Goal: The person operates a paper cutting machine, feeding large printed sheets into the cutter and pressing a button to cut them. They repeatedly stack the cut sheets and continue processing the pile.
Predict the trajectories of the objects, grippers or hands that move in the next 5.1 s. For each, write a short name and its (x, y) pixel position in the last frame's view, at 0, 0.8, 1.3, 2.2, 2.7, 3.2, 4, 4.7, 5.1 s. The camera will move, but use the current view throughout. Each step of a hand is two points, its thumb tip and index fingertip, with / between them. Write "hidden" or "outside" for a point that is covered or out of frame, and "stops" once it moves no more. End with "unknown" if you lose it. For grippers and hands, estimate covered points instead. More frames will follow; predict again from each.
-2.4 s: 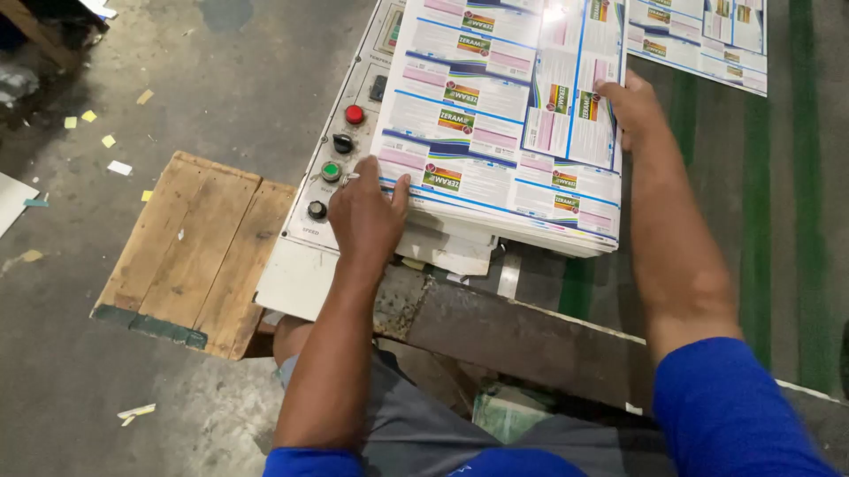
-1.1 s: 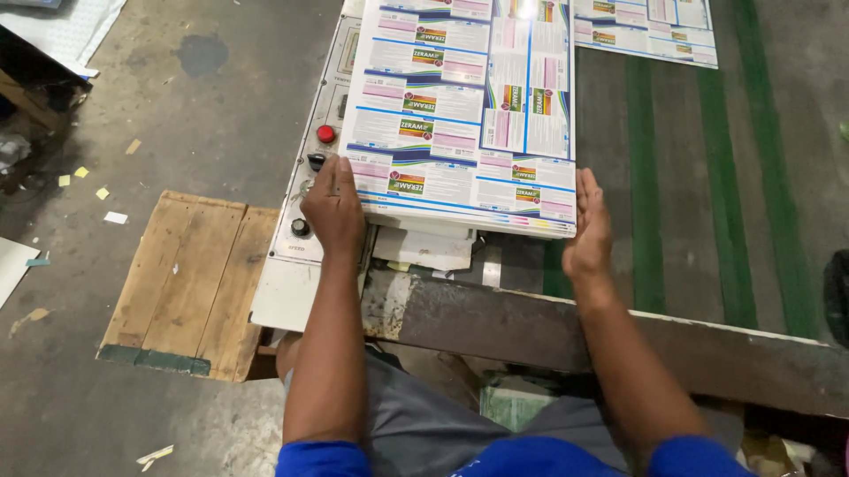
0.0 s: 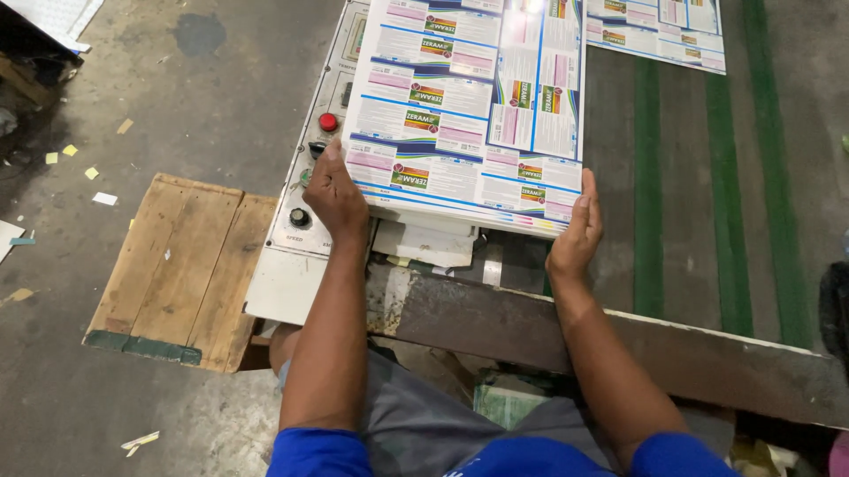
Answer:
right hand: (587, 196)/(585, 171) (583, 196)/(585, 170) (577, 201)/(583, 171) stops

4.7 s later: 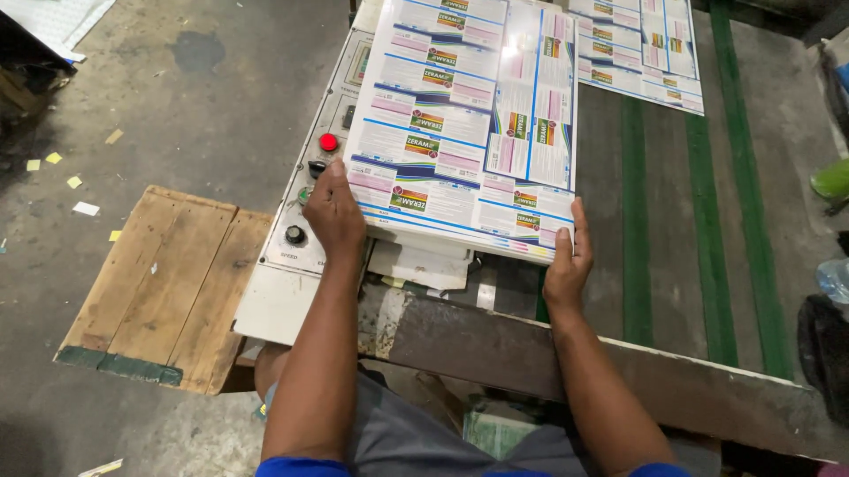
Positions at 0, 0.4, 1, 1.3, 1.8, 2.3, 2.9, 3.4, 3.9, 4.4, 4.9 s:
left hand: (335, 166)/(342, 160) (338, 166)/(343, 159) (338, 166)/(342, 158) (337, 165)/(342, 157) (337, 165)/(342, 156) (337, 164)/(342, 156) (338, 164)/(343, 157) (337, 165)/(343, 158) (347, 176)/(337, 168) (482, 241)/(461, 192) (482, 252)/(458, 202)

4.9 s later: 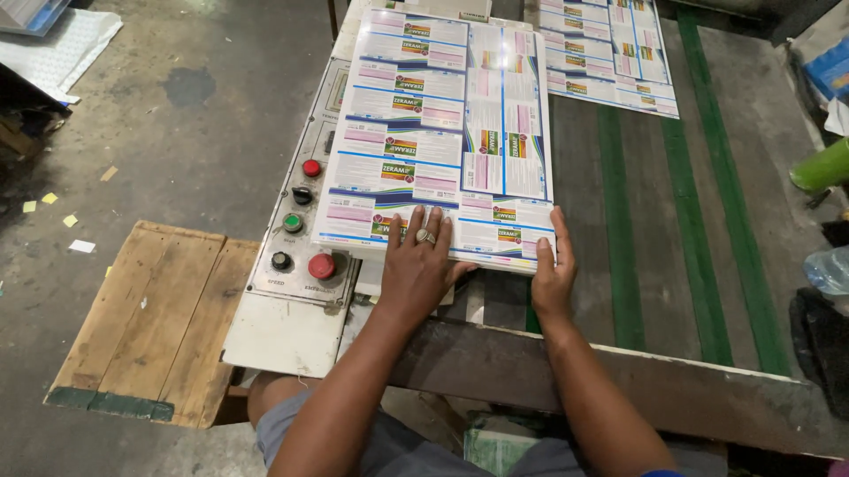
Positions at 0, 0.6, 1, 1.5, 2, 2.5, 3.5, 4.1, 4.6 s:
printed label sheet: (440, 134) (444, 139) (444, 140) (443, 141) (444, 140) (443, 141) (466, 147) (519, 187) (612, 226)
left hand: (471, 266)/(444, 219) (467, 267)/(445, 227) (451, 255)/(446, 231) (451, 254)/(446, 231) (453, 257)/(445, 234) (452, 257)/(444, 232) (472, 277)/(482, 251) (506, 303)/(492, 273) (433, 266)/(416, 217)
right hand: (544, 240)/(554, 211) (572, 243)/(561, 210) (575, 243)/(558, 212) (586, 243)/(556, 212) (583, 242)/(556, 211) (583, 243)/(556, 213) (594, 276)/(565, 275) (610, 302)/(607, 290) (669, 342)/(669, 329)

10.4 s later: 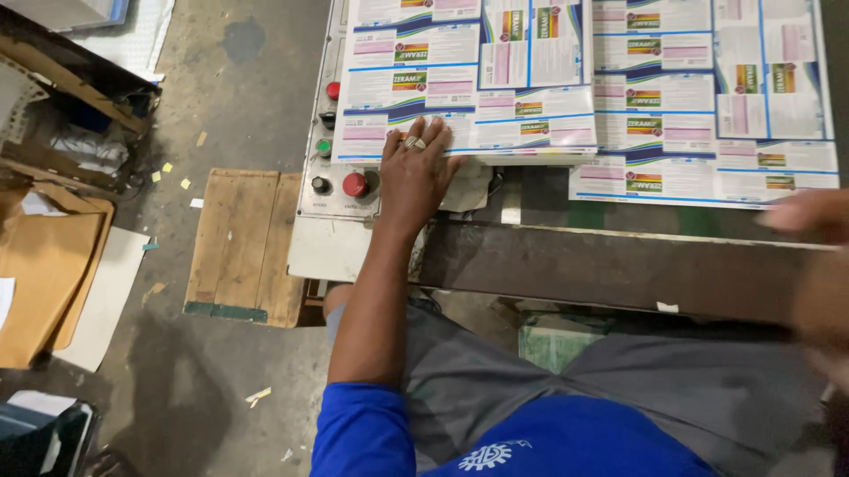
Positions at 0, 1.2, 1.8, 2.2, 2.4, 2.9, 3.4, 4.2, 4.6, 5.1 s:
printed label sheet: (467, 46) (643, 124) (708, 142) (703, 139) (702, 139) (701, 136) (697, 137) (703, 137) stops
black speed knob: (320, 184) (271, 178) (262, 194) (260, 197) (261, 199) (263, 191) stops
left hand: (464, 159)/(445, 129) (283, 166)/(260, 174) (273, 186)/(258, 183) (270, 189)/(258, 187) (270, 192)/(258, 188) (274, 189)/(251, 191) stops
right hand: (791, 284)/(797, 224) (732, 266)/(737, 249) (757, 304)/(764, 290) (752, 301)/(758, 289) (751, 302)/(758, 289) (751, 300)/(755, 288) (748, 299)/(751, 287) (749, 298)/(754, 286) stops

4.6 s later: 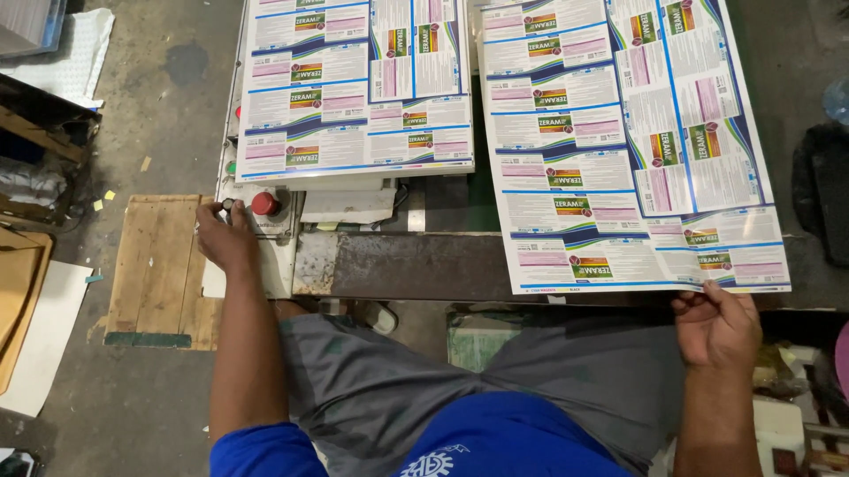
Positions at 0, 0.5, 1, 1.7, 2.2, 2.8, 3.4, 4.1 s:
printed label sheet: (630, 136) (628, 135) (628, 139) (597, 109) (577, 34) outside stops
printed label sheet: (357, 69) (357, 69) (357, 69) (357, 69) (357, 69) (358, 42) (446, 90) (598, 142)
left hand: (238, 204)/(219, 209) (237, 206)/(220, 207) (237, 204)/(221, 204) (231, 192)/(201, 193) (395, 181)/(361, 131) (369, 152)/(371, 145) (490, 224)/(487, 195) (390, 180)/(380, 151)
right hand: (710, 284)/(711, 272) (710, 282)/(712, 269) (711, 284)/(715, 269) (673, 239)/(665, 233) (640, 150)/(632, 154) (589, 194)/(585, 180) (556, 197)/(552, 188) (687, 265)/(688, 256)

